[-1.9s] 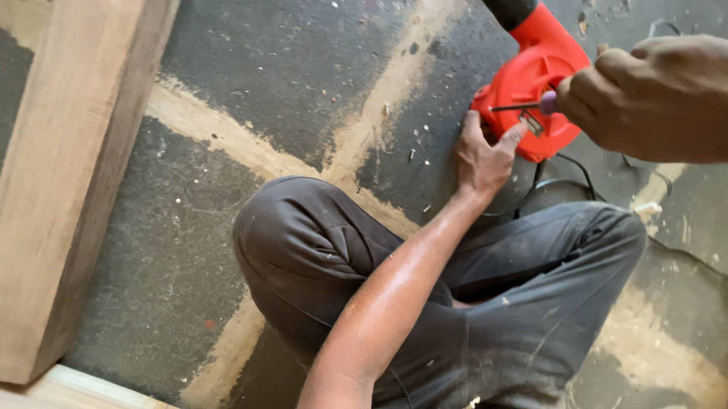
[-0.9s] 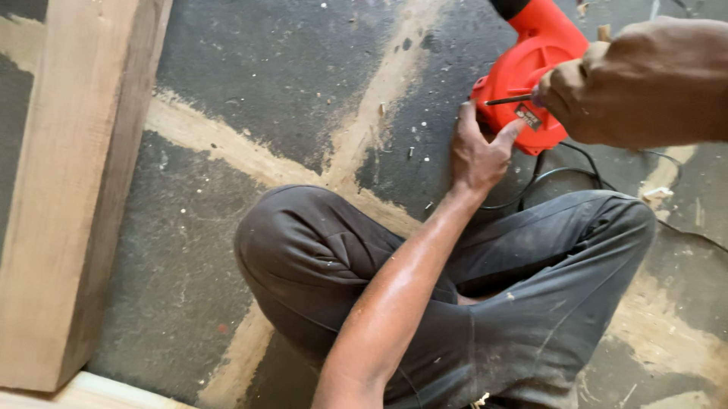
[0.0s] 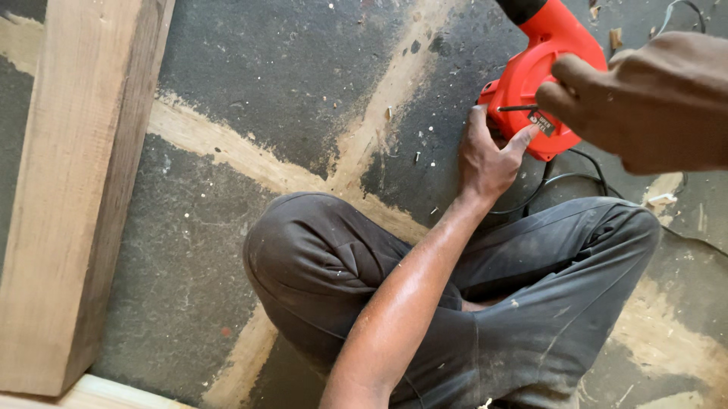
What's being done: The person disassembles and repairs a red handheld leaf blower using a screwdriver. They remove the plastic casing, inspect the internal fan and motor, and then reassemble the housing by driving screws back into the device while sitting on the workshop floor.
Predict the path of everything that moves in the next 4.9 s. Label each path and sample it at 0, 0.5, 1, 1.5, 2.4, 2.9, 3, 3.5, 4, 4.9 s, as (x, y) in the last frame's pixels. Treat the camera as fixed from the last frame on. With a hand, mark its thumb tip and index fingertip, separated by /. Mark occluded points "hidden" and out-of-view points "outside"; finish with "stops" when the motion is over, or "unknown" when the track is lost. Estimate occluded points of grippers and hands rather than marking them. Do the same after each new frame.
red handheld leaf blower: (544, 93) (536, 93) (538, 90) (532, 79) stops
purple-handled screwdriver: (537, 108) (538, 105) (549, 97) (631, 83) (583, 178) (572, 185) (577, 189) (609, 204) (638, 169) (616, 136)
small metal screw: (416, 157) (416, 157) (416, 157) hidden hidden (538, 138) (538, 145) (537, 164) (536, 151) (534, 129)
left hand: (536, 129)/(501, 108) (531, 126)/(494, 105) (530, 124)/(493, 99) (476, 105)/(460, 95) (529, 131)/(519, 125) (546, 142)/(539, 130) (545, 149)/(538, 139) (541, 164)/(532, 159) (547, 137)/(556, 134) (538, 135)/(551, 126)
right hand: (615, 112)/(584, 96) (588, 107)/(558, 84) (579, 107)/(576, 86) (640, 125)/(663, 106) (586, 197)/(590, 174) (573, 205)/(581, 178) (577, 208)/(589, 180) (609, 220)/(622, 189) (643, 186)/(650, 155) (643, 151)/(621, 120)

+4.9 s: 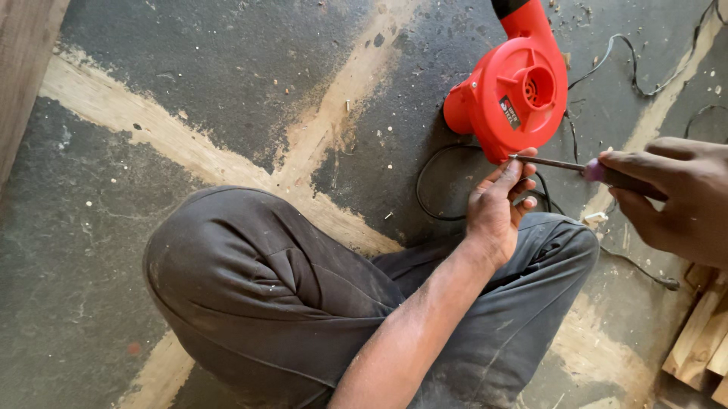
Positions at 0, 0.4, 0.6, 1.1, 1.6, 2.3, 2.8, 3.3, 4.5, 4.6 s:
red handheld leaf blower: (514, 95) (518, 104) (514, 105) (517, 117) stops
purple-handled screwdriver: (593, 170) (580, 178) (573, 187) (593, 190) (594, 189) (602, 192) (609, 198) (606, 192) (620, 179) (619, 182)
left hand: (516, 163)/(529, 156) (496, 169)/(492, 157) (500, 160)/(491, 152) (506, 152)/(484, 149) (510, 151)/(491, 146) stops
right hand: (618, 187)/(597, 155) (587, 197)/(592, 176) (600, 209)/(618, 179) (610, 206)/(628, 190) (617, 214)/(636, 185) (618, 212)/(677, 182) (621, 224)/(652, 190) (627, 217)/(661, 176) (611, 206)/(663, 175) (612, 205)/(665, 159)

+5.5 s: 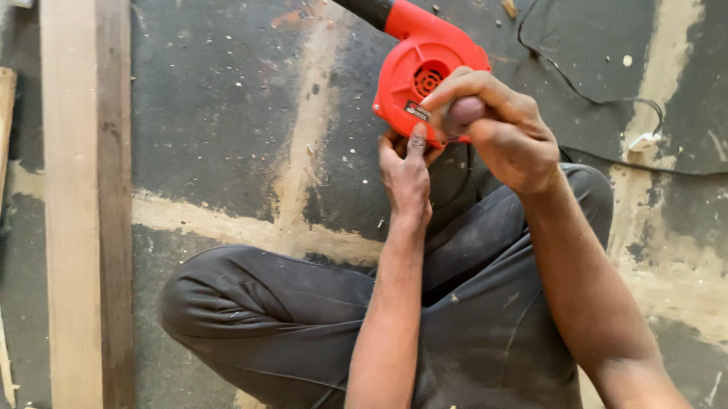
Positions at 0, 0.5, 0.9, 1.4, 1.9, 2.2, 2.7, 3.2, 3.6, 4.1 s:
red handheld leaf blower: (428, 80) (434, 82) (422, 89) (429, 90) (411, 82) (409, 88) (414, 87) (420, 87) (417, 94) (411, 97)
purple-handled screwdriver: (462, 114) (479, 122) (452, 137) (476, 129) (545, 125) (570, 134) (554, 125) (527, 142) (490, 130) (514, 146)
right hand: (467, 134)/(437, 103) (473, 147)/(453, 94) (428, 158)/(448, 119) (507, 139)/(485, 114) (554, 148)/(559, 123) (596, 151)/(605, 114) (565, 144)/(568, 121) (537, 160)/(551, 131) (495, 139)/(510, 110) (518, 152)/(562, 151)

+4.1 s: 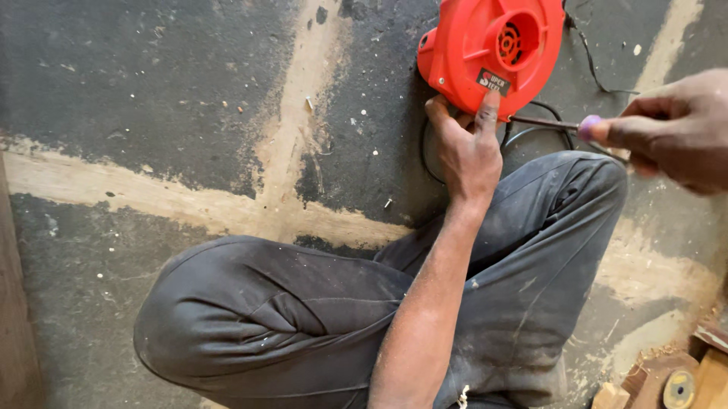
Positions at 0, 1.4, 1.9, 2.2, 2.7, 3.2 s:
red handheld leaf blower: (496, 50) (495, 53) (498, 54) (503, 39) (459, 41) (372, 46)
purple-handled screwdriver: (589, 128) (572, 126) (568, 137) (573, 131) (687, 92) (555, 136)
left hand: (495, 93)/(460, 89) (499, 93)/(454, 81) (498, 97)/(460, 91) (499, 88)/(456, 80) (431, 52)/(413, 45) outside
right hand: (601, 138)/(640, 142) (591, 144)/(589, 111) (594, 157)/(579, 123) (579, 146)/(592, 132) (683, 113)/(665, 103) (533, 143)/(541, 135)

